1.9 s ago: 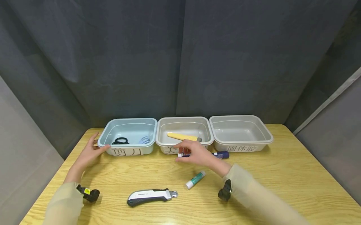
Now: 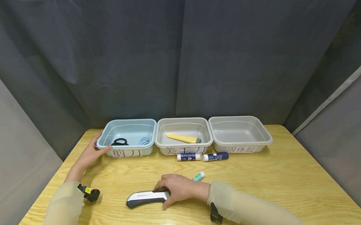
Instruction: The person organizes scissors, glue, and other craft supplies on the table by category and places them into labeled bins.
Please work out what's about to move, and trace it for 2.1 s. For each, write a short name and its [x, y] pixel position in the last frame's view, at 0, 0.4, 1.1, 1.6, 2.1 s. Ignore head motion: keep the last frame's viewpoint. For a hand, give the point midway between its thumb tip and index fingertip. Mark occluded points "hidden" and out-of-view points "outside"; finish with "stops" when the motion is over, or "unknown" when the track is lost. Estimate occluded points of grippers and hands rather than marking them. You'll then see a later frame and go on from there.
white and black utility knife: [151, 198] [151, 198] [155, 190] [158, 179] [164, 160]
right hand: [164, 196] [164, 195] [168, 187] [172, 176] [177, 159]

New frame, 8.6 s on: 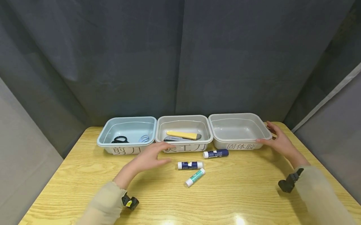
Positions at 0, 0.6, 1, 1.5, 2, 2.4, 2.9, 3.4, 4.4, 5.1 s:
blue glue stick with white ends: [190, 165] [190, 165] [191, 165] [192, 164] [193, 162] [198, 161] [206, 154] [217, 148] [228, 137] [230, 133]
left hand: [179, 152] [192, 158] [195, 163] [195, 163] [195, 162] [200, 160] [207, 153] [218, 148] [229, 137] [230, 132]

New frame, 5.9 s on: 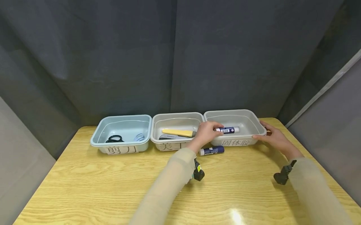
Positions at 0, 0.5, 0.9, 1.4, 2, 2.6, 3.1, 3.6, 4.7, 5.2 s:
left hand: [227, 129] [228, 130] [227, 129] [227, 128] [227, 132] [222, 142] [217, 153] [211, 162] [203, 172] [203, 169]

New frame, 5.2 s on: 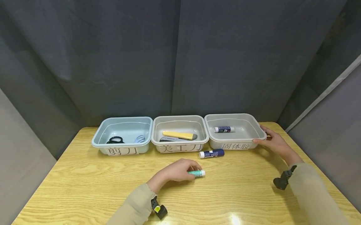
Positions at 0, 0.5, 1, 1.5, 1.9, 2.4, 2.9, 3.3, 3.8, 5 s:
green and white glue stick: [195, 173] [198, 169] [206, 161] [209, 154] [214, 148] [217, 141] [220, 138] [224, 135] [226, 133] hidden
left hand: [203, 172] [207, 167] [214, 160] [218, 153] [222, 147] [225, 141] [227, 137] [231, 135] stops

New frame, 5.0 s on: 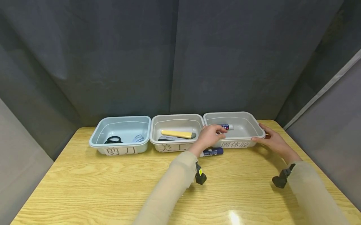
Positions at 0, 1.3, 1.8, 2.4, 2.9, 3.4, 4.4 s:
blue glue stick with blue cap: [212, 152] [212, 152] [212, 152] [214, 153] [214, 153] [214, 158] [220, 156]
left hand: [230, 133] [229, 138] [229, 146] [225, 152] [223, 153] [221, 157] [224, 155]

